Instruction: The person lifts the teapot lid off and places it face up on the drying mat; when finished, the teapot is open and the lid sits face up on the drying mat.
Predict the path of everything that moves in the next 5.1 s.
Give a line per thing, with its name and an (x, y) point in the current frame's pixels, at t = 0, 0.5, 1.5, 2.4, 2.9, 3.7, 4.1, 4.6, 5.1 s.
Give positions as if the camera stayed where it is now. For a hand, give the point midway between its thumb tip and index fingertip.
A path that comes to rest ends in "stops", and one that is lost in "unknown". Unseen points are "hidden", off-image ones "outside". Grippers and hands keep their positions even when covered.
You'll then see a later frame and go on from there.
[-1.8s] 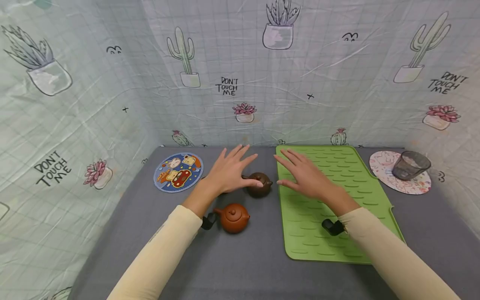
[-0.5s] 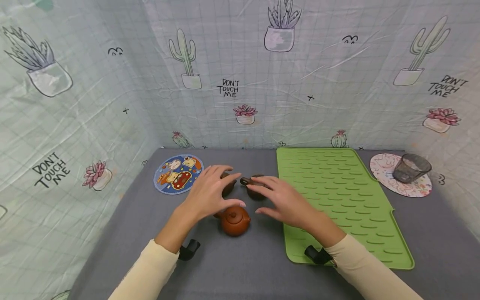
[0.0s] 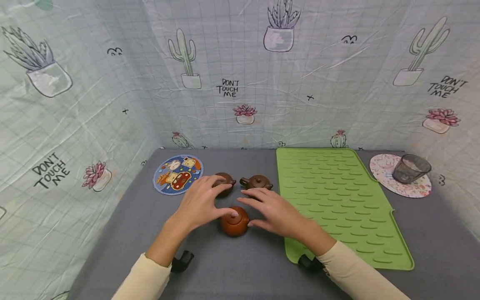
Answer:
left hand: (232, 200) (228, 213) (226, 223) stops
right hand: (242, 214) (237, 221) (232, 230) (232, 227) (232, 227) (232, 228) (233, 228) (233, 227) (235, 223)

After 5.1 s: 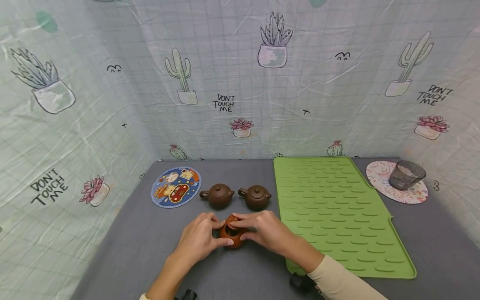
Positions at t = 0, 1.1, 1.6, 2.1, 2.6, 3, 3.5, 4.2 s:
orange-red clay teapot lid: (234, 222) (269, 221) (282, 223) (290, 228) (292, 236) stops
right hand: (234, 233) (264, 224) (279, 224) (290, 230) (291, 236) (289, 237) (290, 233) (288, 231)

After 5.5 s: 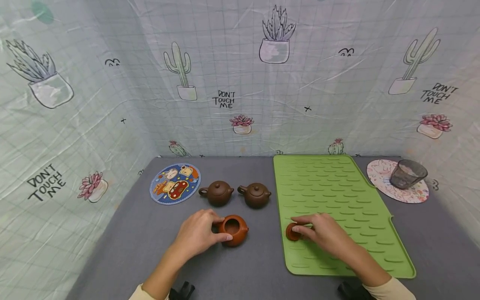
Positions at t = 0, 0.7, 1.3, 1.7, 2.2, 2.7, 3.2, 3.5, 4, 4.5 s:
left hand: (226, 231) (233, 214) (242, 192) (244, 184) (251, 188) (253, 194) stops
right hand: (291, 225) (291, 214) (279, 200) (269, 191) (261, 196) (256, 197) stops

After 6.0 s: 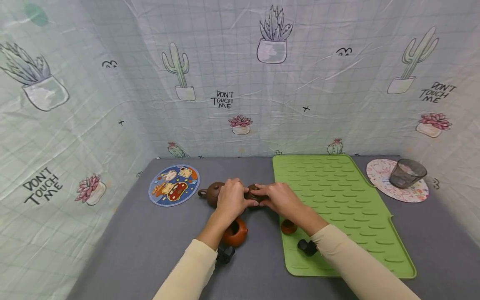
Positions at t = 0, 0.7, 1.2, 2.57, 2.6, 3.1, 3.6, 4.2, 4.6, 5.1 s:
dark brown clay teapot lid: (254, 190) (255, 189) (256, 188) (276, 182) (276, 182) (281, 184) (284, 188) (287, 194) (287, 199) (287, 202)
right hand: (254, 200) (254, 199) (255, 194) (276, 182) (277, 182) (281, 188) (282, 193) (287, 200) (289, 204) (288, 207)

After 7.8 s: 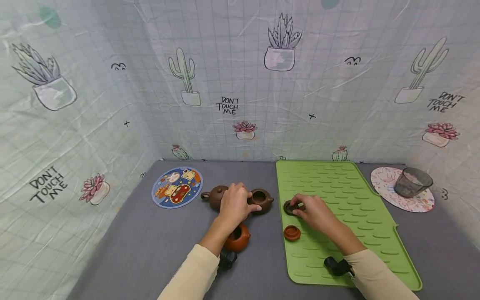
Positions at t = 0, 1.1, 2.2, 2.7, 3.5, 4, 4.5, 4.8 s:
left hand: (255, 203) (255, 200) (233, 195) (219, 191) (212, 197) (214, 201) stops
right hand: (291, 210) (292, 206) (255, 192) (241, 191) (226, 198) (223, 202) stops

